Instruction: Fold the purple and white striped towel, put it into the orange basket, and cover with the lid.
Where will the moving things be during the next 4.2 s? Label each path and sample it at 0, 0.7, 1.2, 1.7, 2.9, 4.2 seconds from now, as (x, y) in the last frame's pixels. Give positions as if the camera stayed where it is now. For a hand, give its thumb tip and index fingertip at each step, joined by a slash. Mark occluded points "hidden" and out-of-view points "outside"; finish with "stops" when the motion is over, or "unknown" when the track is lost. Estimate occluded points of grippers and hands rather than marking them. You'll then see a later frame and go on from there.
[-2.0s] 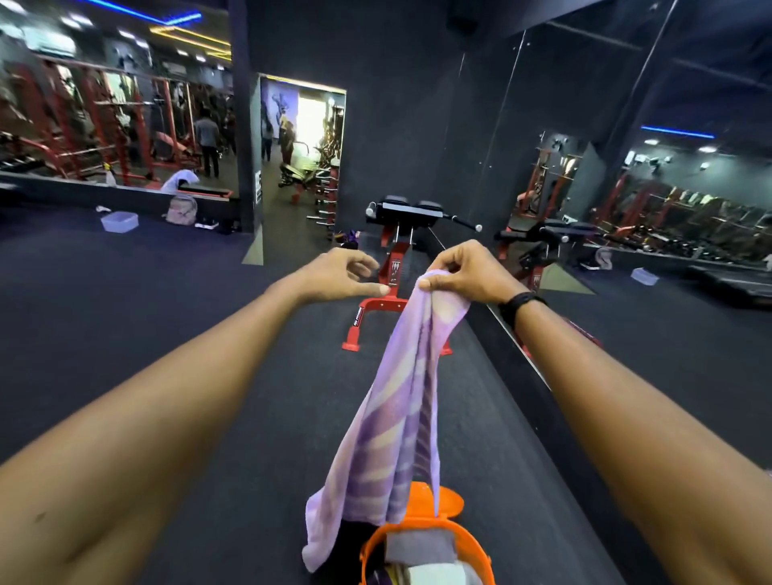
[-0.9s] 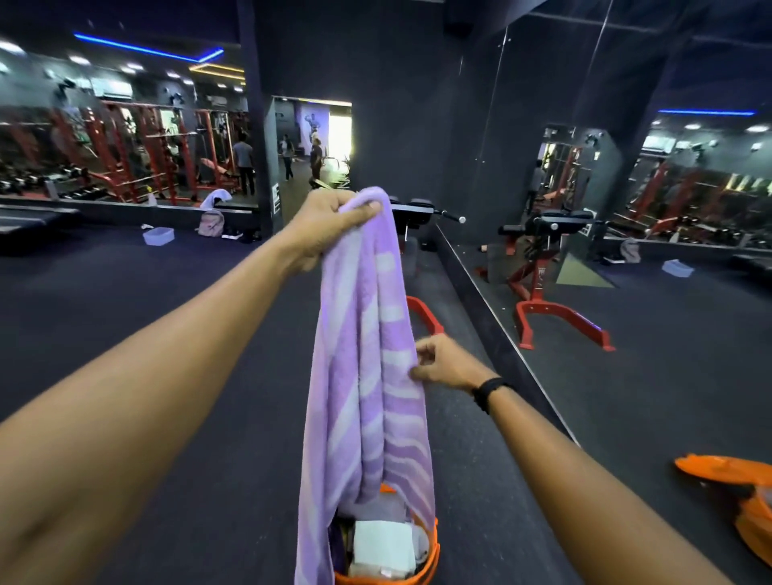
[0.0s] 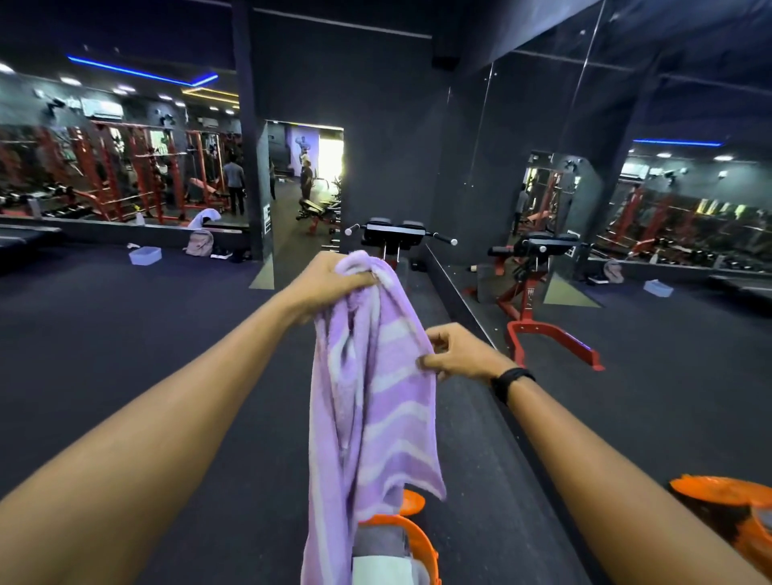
purple and white striped towel: (368, 410) (337, 411) (354, 428) (349, 423) (355, 397) (394, 439)
left hand: (375, 276)/(369, 281) (345, 279)/(333, 292) (372, 311)/(377, 327) (355, 310)/(372, 318) (252, 237)/(248, 241) (402, 324)/(393, 334)
right hand: (420, 366)/(418, 360) (400, 322)/(393, 310) (388, 314)/(382, 305) (376, 320)/(383, 338) (456, 256)/(492, 271) (418, 324)/(431, 339)

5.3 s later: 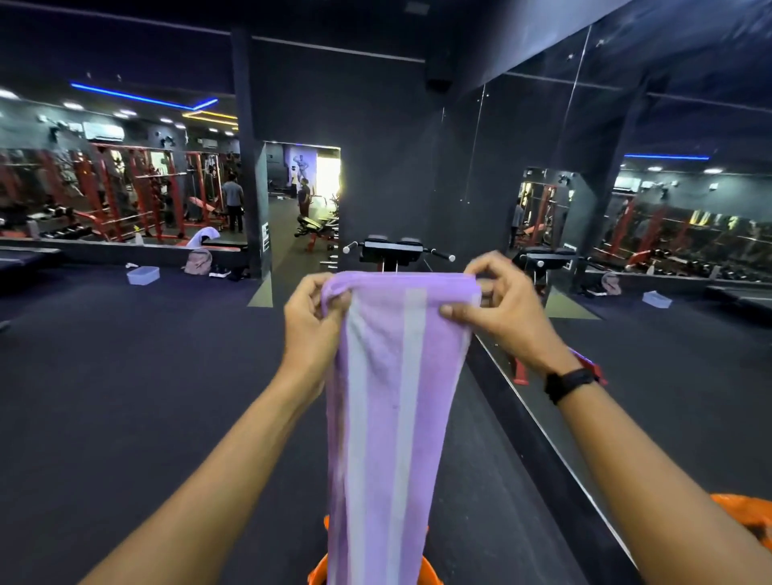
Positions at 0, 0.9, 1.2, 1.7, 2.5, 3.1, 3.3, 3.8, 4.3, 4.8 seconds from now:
purple and white striped towel: (388, 422) (408, 445) (428, 458) (417, 486) (386, 487) (370, 479) (376, 477) (388, 490) (402, 387) (396, 486)
left hand: (350, 291)/(348, 285) (397, 375)/(401, 371) (411, 378)/(411, 372) (412, 381)/(404, 378) (373, 338)/(370, 328) (375, 353)/(373, 348) (376, 352)/(354, 331) (363, 366)/(361, 358) (378, 373)/(382, 350) (382, 387)/(340, 328)
right hand: (443, 315)/(460, 286) (438, 389)/(431, 383) (456, 374)/(443, 363) (467, 365)/(452, 361) (421, 370)/(414, 349) (436, 362)/(433, 337) (440, 367)/(443, 335) (437, 366)/(449, 361) (439, 389)/(429, 362) (439, 396)/(461, 333)

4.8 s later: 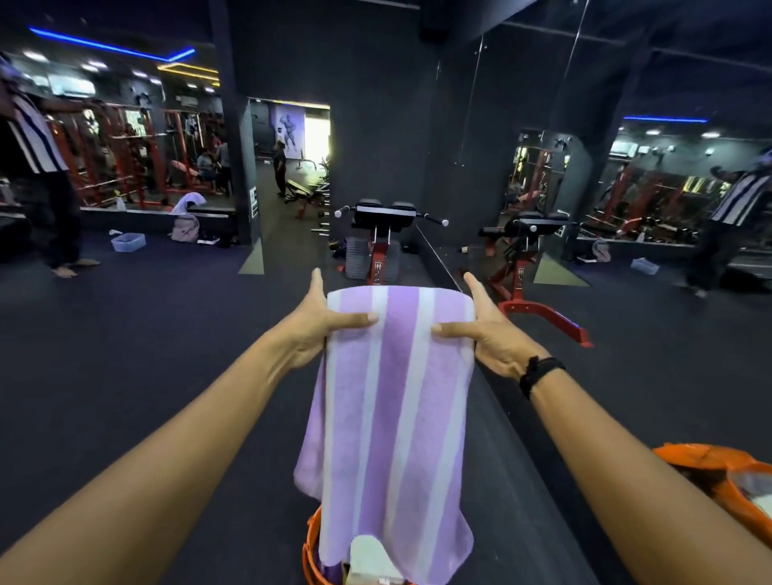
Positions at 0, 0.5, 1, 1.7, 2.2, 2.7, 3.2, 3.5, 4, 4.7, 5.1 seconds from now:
purple and white striped towel: (392, 422) (383, 416) (389, 366) (396, 306) (403, 342) (411, 341) (433, 357) (442, 349) (413, 405) (373, 532) (376, 548)
left hand: (379, 329)/(335, 276) (363, 361)/(351, 346) (369, 298)/(372, 284) (367, 262)/(382, 284) (367, 333)/(354, 339) (373, 311)/(376, 332) (392, 329)/(388, 333) (393, 315)/(386, 320) (353, 363)/(344, 362) (366, 558)/(365, 516) (381, 572)/(367, 535)
right hand: (434, 339)/(456, 281) (435, 363)/(442, 343) (429, 319)/(425, 300) (469, 324)/(390, 349) (471, 307)/(419, 309) (452, 328)/(445, 297) (464, 315)/(455, 315) (471, 319)/(465, 316) (418, 378)/(430, 372) (372, 542)/(386, 503) (371, 568)/(382, 526)

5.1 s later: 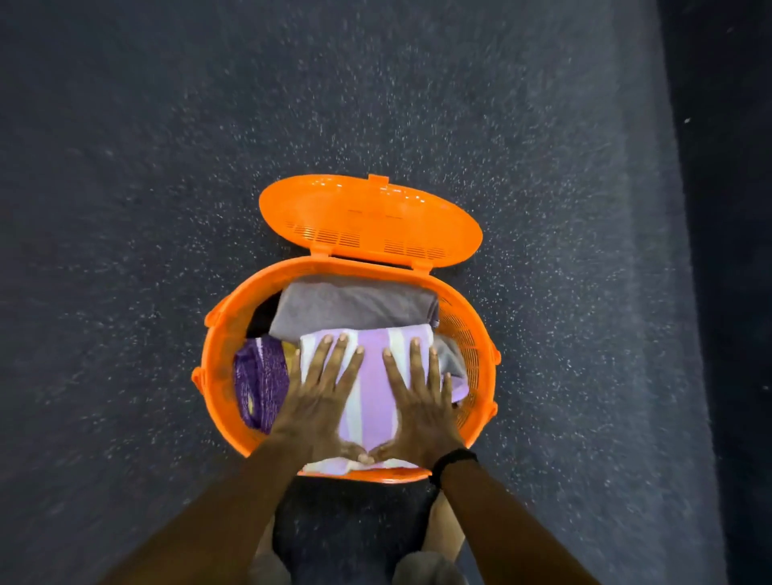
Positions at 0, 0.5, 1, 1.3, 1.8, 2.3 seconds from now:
orange basket lid: (370, 221) (370, 221) (370, 221) (381, 221) (406, 140) (387, 278)
left hand: (373, 461)/(353, 360) (363, 461)/(353, 359) (368, 385)/(355, 324) (315, 348)/(305, 290) (276, 257)/(252, 178) (315, 344)/(311, 228)
right hand: (353, 449)/(389, 351) (355, 451)/(395, 354) (440, 281)/(455, 274) (451, 221)/(466, 244) (566, 201)/(501, 216) (524, 256)/(507, 262)

